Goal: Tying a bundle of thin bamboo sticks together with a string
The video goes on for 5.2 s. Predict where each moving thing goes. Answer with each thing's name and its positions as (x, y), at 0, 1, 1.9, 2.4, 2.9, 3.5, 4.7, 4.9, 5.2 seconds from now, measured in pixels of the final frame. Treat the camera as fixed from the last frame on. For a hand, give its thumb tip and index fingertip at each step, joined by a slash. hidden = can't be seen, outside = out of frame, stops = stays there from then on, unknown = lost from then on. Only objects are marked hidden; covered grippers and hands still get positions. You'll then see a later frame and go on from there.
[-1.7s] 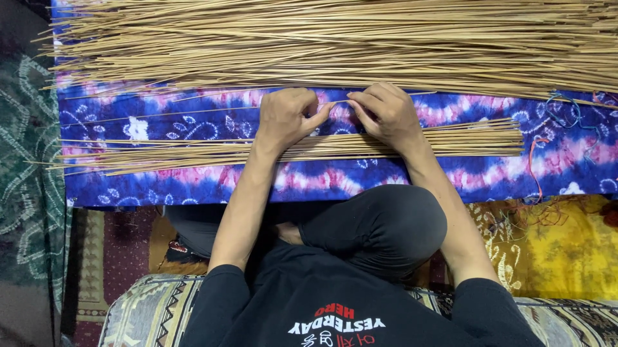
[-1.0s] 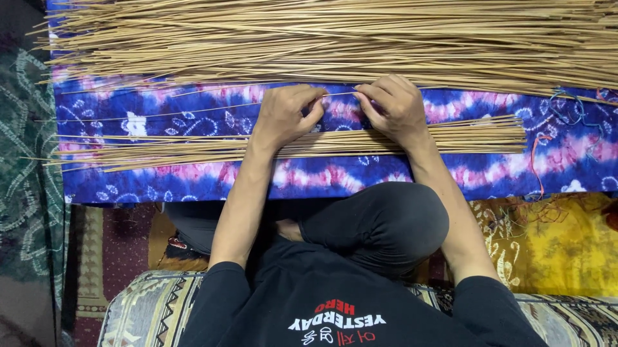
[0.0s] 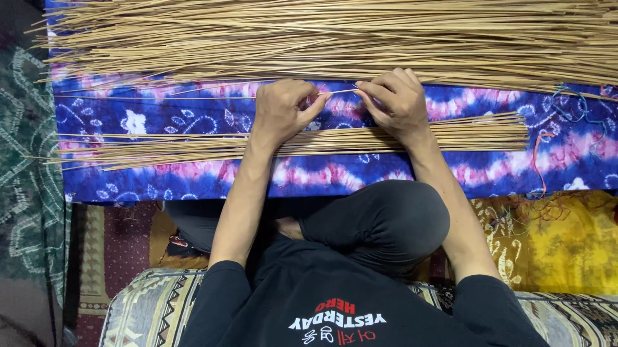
left hand: (325, 96)/(313, 103) (324, 92)/(328, 92) (327, 93)/(322, 98) (326, 97)/(318, 101) (328, 98)/(320, 98) (327, 97)/(321, 98) (327, 97)/(331, 94) stops

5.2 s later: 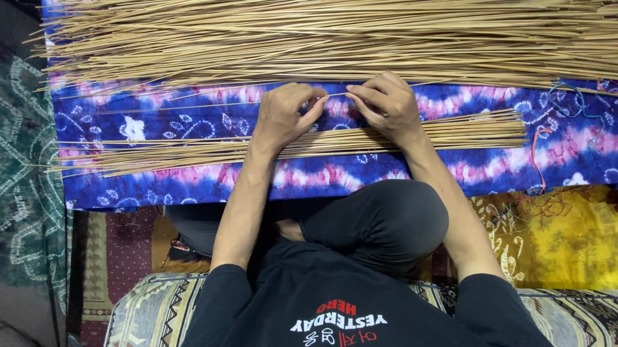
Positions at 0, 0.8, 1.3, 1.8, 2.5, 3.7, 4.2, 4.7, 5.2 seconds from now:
single thin bamboo stick: (232, 104) (236, 105) (240, 104) (256, 101) (272, 98) (297, 98) (306, 94) (319, 96) (327, 86)
left hand: (325, 99)/(325, 100) (329, 99)/(319, 101) (327, 96)/(322, 97) (325, 95)/(327, 94) (328, 93)/(332, 91) (328, 96)/(331, 95) (321, 93)/(322, 92) (326, 96)/(329, 94) (315, 89)/(319, 86)
right hand: (352, 93)/(349, 93) (350, 91)/(349, 92) (351, 90)/(350, 90) (348, 94)/(346, 94) (353, 92)/(350, 89) (349, 95)/(342, 87) (352, 92)/(345, 84) (349, 95)/(341, 87) (354, 90)/(348, 80)

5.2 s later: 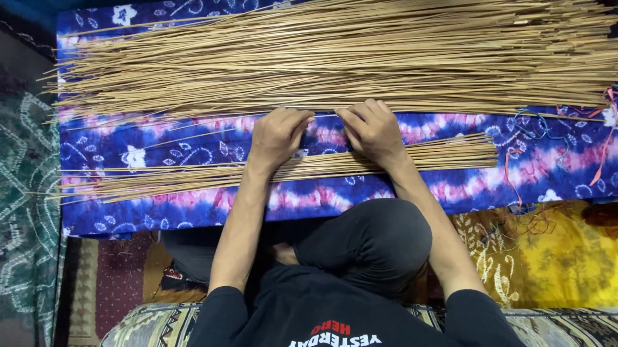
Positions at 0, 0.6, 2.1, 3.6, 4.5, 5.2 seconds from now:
single thin bamboo stick: (319, 117) (323, 119) (336, 118) (345, 116) (354, 117) (368, 114)
left hand: (308, 120)/(311, 117) (315, 123)/(320, 120) (321, 121)/(319, 120) (311, 122)/(316, 118) (318, 123)/(322, 121) (303, 119)/(308, 116)

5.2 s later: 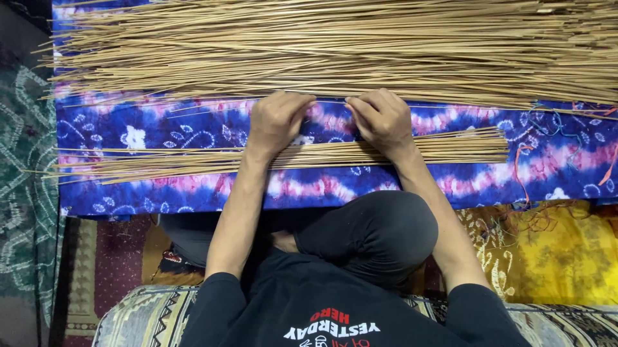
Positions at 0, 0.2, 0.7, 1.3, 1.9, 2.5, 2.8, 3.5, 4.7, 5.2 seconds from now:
single thin bamboo stick: (377, 102) (377, 105) (383, 101) (387, 108) (390, 106) (392, 102) (395, 101) (409, 103) (419, 106) (423, 106)
left hand: (308, 104)/(314, 101) (316, 109)/(323, 108) (307, 105)/(312, 101) (323, 111)/(328, 108) (325, 112)/(328, 109) (321, 110)/(325, 109) (314, 106)/(318, 105) (325, 111)/(329, 106) (318, 108)/(321, 106) (322, 112)/(328, 112)

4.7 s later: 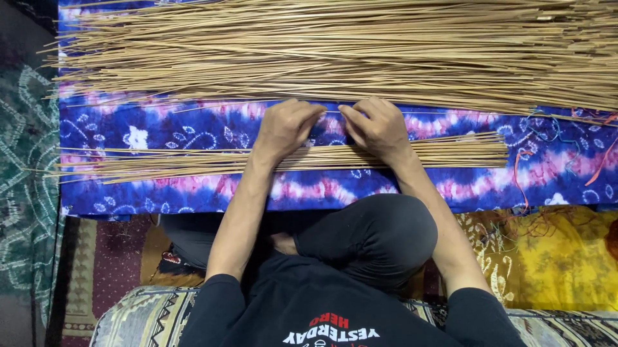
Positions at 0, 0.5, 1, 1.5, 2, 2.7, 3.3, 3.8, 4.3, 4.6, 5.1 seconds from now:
single thin bamboo stick: (420, 113) (424, 113) (431, 115) (436, 116) (438, 117) (443, 116) (445, 117) (438, 115) (427, 113) (418, 115) (402, 107)
left hand: (320, 113)/(323, 111) (324, 117)/(330, 117) (318, 116)/(323, 115) (321, 121)/(327, 122) (326, 119)/(327, 120) (329, 121)/(330, 120) (334, 117)/(339, 110) (327, 118)/(333, 113) (317, 110)/(324, 106) (325, 113)/(331, 109) (312, 104)/(320, 98)
right hand: (345, 115)/(343, 111) (343, 116)/(342, 112) (343, 117)/(342, 113) (342, 120)/(340, 117) (341, 120)/(339, 117) (341, 117)/(340, 114) (348, 113)/(342, 109) (354, 111)/(343, 104) (358, 109)/(349, 101) (355, 110)/(343, 104) (363, 103)/(355, 96)

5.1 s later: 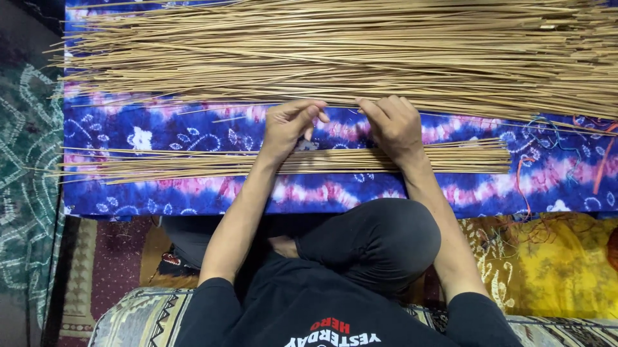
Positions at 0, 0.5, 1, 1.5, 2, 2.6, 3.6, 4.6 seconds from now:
single thin bamboo stick: (406, 112) (382, 110) (361, 116) (336, 112) (317, 117) (298, 121) (274, 123) (251, 121)
left hand: (316, 108)/(323, 101) (316, 108)/(324, 104) (331, 118)/(339, 116) (321, 112)/(329, 108) (327, 117)/(335, 114) stops

